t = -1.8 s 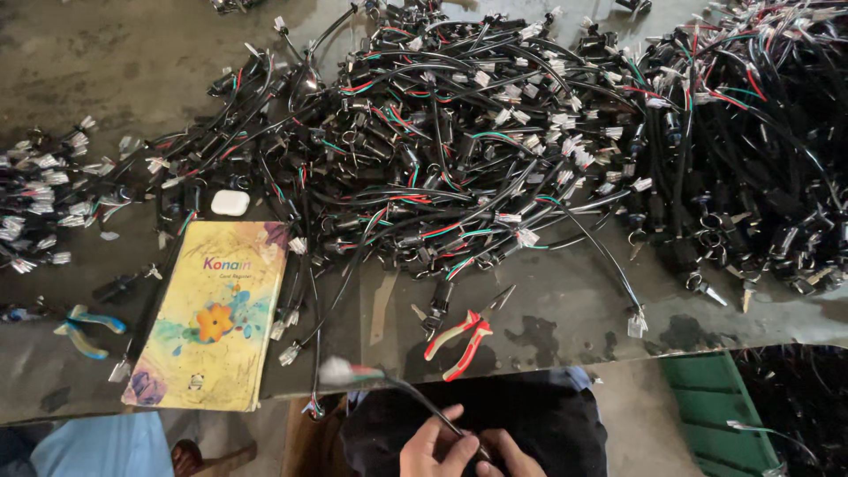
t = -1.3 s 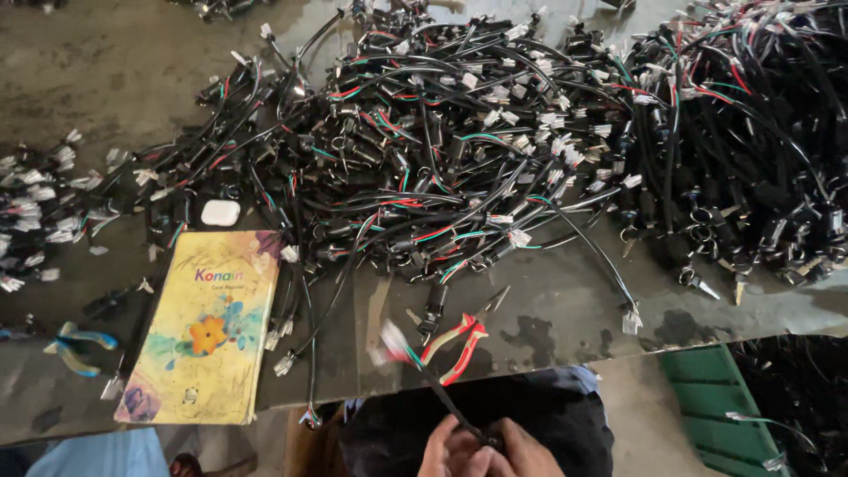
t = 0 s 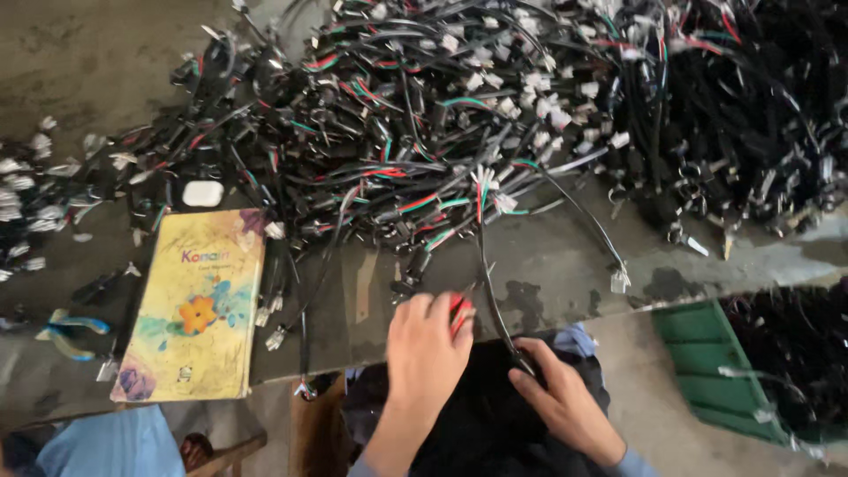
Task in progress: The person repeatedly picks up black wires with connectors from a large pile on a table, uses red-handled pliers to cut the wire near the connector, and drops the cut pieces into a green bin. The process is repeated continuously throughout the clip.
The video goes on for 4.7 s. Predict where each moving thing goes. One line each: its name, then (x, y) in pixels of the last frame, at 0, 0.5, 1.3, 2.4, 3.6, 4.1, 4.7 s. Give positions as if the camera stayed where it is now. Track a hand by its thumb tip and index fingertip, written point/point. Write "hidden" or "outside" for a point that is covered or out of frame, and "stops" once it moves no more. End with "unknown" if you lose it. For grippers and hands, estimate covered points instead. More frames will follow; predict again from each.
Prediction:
red-handled pliers: (460, 311) (492, 422) (486, 414) (487, 420) (477, 262) stops
black key switch with cable and connector: (496, 311) (461, 360) (462, 349) (533, 348) hidden hidden hidden
black key switch with cable and connector: (419, 261) (419, 261) (419, 261) (419, 261) (525, 398) (493, 382) (416, 374)
left hand: (469, 321)/(453, 298) (502, 420)/(496, 393) (488, 426)/(475, 412) (498, 431)/(487, 408) (498, 411)/(501, 405) (489, 413)/(497, 427) (462, 392)/(448, 358)
right hand: (510, 370)/(512, 338) (517, 428)/(500, 394) (505, 395)/(500, 368) (564, 388)/(561, 358) (540, 360)/(521, 356) (536, 355)/(514, 339) (501, 417)/(487, 400)

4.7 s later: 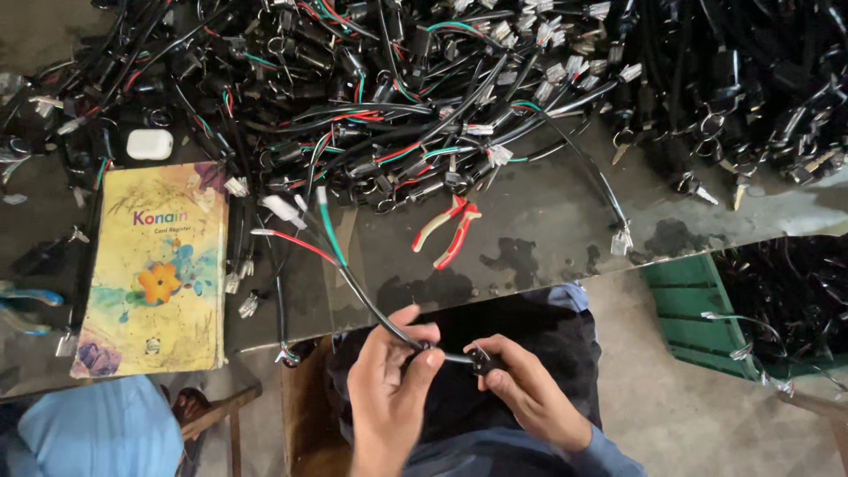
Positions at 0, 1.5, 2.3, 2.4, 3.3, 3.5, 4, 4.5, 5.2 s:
red-handled pliers: (457, 220) (457, 220) (457, 220) (467, 207) (473, 371) (466, 367) (477, 360) (491, 365) (387, 237)
black key switch with cable and connector: (395, 331) (417, 333) (515, 277) (515, 254) (464, 297) (461, 295) (460, 298) (439, 337) hidden
left hand: (444, 353)/(428, 318) (484, 372)/(487, 357) (487, 242)/(449, 191) (475, 226)/(450, 199) (476, 385)/(468, 365) (468, 373)/(458, 358) (485, 369)/(472, 351) (495, 357)/(492, 337) (356, 259)/(297, 218)
right hand: (485, 372)/(470, 354) (477, 381)/(483, 359) (517, 348)/(517, 320) (518, 328)/(525, 300) (499, 362)/(497, 329) (494, 359)/(492, 328) (502, 357)/(508, 328) (521, 397)/(518, 362) (586, 288)/(614, 268)

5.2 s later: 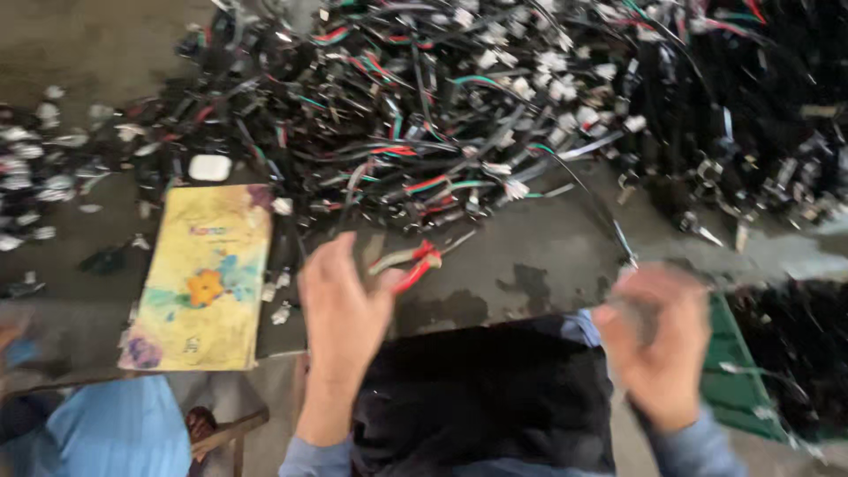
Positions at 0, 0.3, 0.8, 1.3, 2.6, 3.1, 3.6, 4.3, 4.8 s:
bunch of black switch cables: (315, 245) (315, 263) (333, 139) hidden hidden hidden hidden hidden hidden
black key switch with cable and connector: hidden hidden hidden hidden hidden (476, 130) (551, 354) (431, 349) (457, 338)
left hand: (397, 279)/(351, 239) (334, 276)/(305, 253) (326, 182)/(320, 147) (317, 124)/(287, 108) (488, 167)/(475, 116) (483, 134)/(481, 128) (514, 380)/(521, 376) (438, 365)/(458, 370) (470, 359)/(467, 335)
right hand: (607, 315)/(633, 295) (493, 393)/(499, 377) (475, 408)/(479, 392) (517, 389)/(522, 375) (635, 262)/(651, 239) (509, 363)/(517, 336) (583, 317)/(564, 295) (489, 402)/(487, 387) (503, 388)/(498, 365)

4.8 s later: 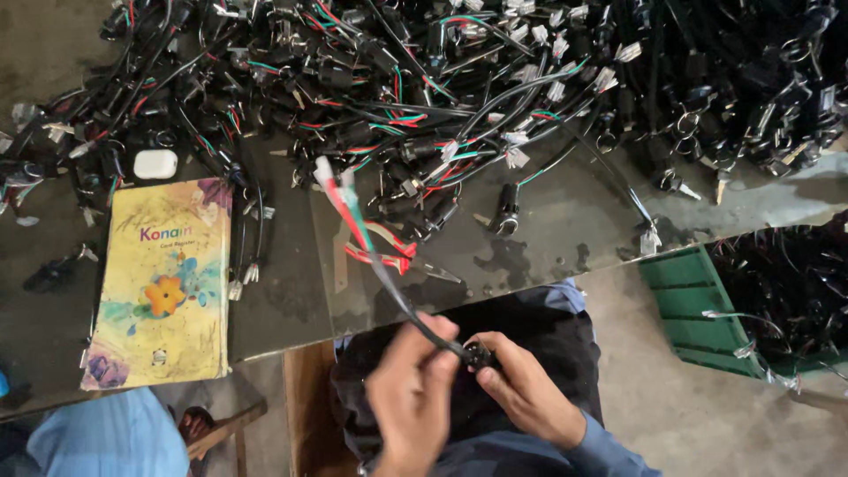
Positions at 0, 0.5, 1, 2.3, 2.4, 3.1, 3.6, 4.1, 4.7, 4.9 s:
red-handled pliers: (398, 256) (398, 256) (398, 256) (403, 274) (400, 289) (482, 363) (468, 373) (469, 383) (467, 376) (468, 367)
black key switch with cable and connector: (424, 327) (421, 323) (434, 325) (461, 291) (462, 291) (453, 312) (448, 313) (434, 327) (409, 362) (432, 317)
left hand: (438, 350)/(434, 325) (460, 360)/(442, 322) (467, 373)/(445, 331) (419, 298)/(385, 257) (408, 309)/(381, 275) (500, 370)/(488, 355) (469, 386)/(462, 377) (480, 389)/(467, 370) (470, 374)/(464, 350) (472, 386)/(460, 376)
right hand: (477, 373)/(471, 349) (474, 379)/(460, 368) (477, 375)/(478, 345) (484, 356)/(480, 333) (491, 361)/(484, 333) (502, 373)/(485, 342) (494, 365)/(489, 338) (494, 368)/(495, 328) (497, 404)/(493, 373) (473, 370)/(480, 347)

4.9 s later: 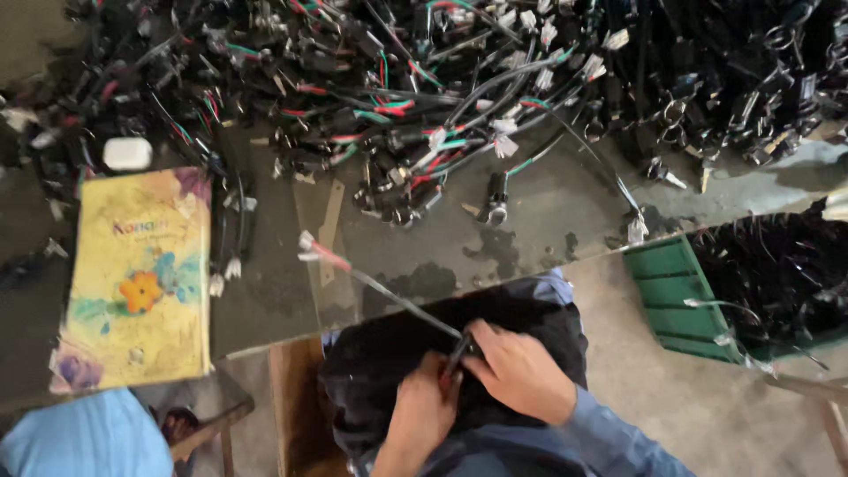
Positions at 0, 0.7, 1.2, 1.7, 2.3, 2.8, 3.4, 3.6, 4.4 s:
red-handled pliers: (454, 360) (397, 250) (390, 258) stops
black key switch with cable and connector: (417, 313) outside stops
black key switch with cable and connector: (525, 164) (545, 142) (474, 313) (525, 339) (414, 335) (401, 339) (410, 338) (412, 329) (405, 336)
left hand: (459, 379)/(447, 370) (402, 264)/(383, 231) (452, 343)/(462, 328) (483, 382)/(488, 368) (412, 366)/(437, 373) (421, 343)/(406, 324) (432, 367)/(414, 331) (438, 357)/(421, 337) (460, 378)/(454, 354)
right hand: (460, 364)/(466, 341) (515, 162)/(520, 127) (479, 434)/(461, 377) (509, 334)/(493, 333) (462, 392)/(461, 374) (473, 371)/(463, 351) (460, 386)/(455, 361) (454, 379)/(451, 351) (454, 379)/(458, 358)

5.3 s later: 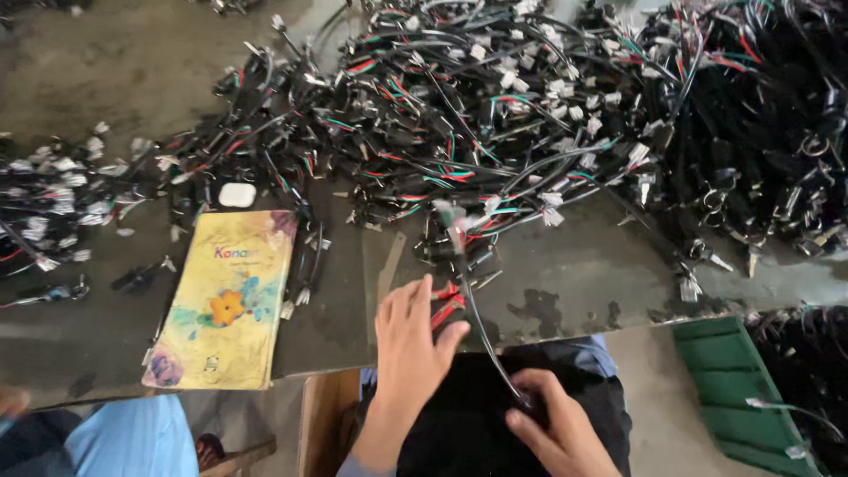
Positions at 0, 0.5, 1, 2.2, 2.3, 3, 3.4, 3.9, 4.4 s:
red-handled pliers: (448, 298) (493, 438) (494, 426) (499, 416) (500, 411) (433, 303) (433, 291) (431, 298) (431, 298)
black key switch with cable and connector: (490, 351) (495, 361) (474, 360) (445, 391) (450, 378) (805, 74) hidden hidden hidden
black key switch with cable and connector: (645, 219) (645, 219) (645, 219) (645, 219) (645, 219) (645, 219) (636, 220) (559, 413) hidden
left hand: (462, 331)/(432, 288) (497, 415)/(497, 407) (495, 444)/(484, 424) (501, 406)/(505, 382) (503, 408)/(504, 383) (453, 322)/(425, 293) (452, 300)/(424, 274) (514, 383)/(477, 341) (448, 240)/(406, 183)
right hand: (513, 426)/(517, 389) (522, 428)/(517, 393) (518, 422)/(512, 386) (515, 459)/(503, 433) (522, 442)/(513, 415) (691, 219)/(735, 195) (653, 244)/(658, 237) outside/(629, 458) (610, 181)/(658, 111)

